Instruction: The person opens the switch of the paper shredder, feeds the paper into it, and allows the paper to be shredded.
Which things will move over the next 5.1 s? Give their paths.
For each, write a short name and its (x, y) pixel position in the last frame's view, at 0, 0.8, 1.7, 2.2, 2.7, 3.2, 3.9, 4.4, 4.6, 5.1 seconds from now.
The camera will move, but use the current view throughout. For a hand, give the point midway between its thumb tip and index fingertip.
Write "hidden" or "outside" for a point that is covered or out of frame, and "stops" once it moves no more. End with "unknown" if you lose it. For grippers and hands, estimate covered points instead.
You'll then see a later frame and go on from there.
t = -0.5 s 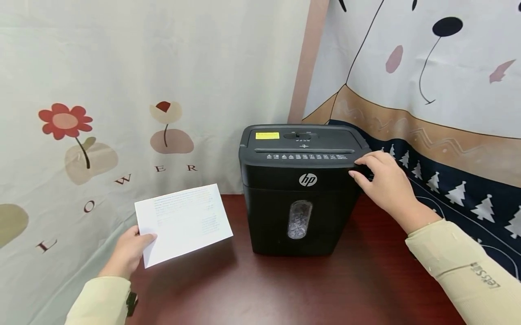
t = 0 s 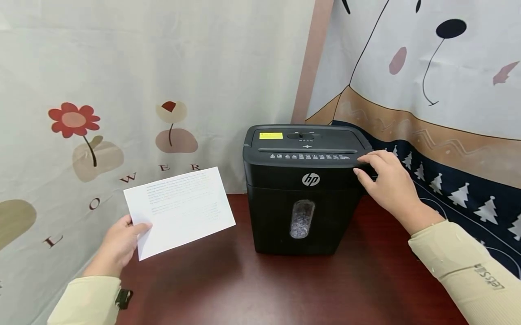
white printed paper sheet: (181, 212) hidden (255, 167) (280, 162) (291, 147) (303, 132) (306, 122) (309, 124) (309, 125) (310, 129)
right hand: (353, 167) (352, 165) (332, 157) (325, 162) (336, 157) (346, 144) (348, 129) (349, 130) (348, 132) (348, 137)

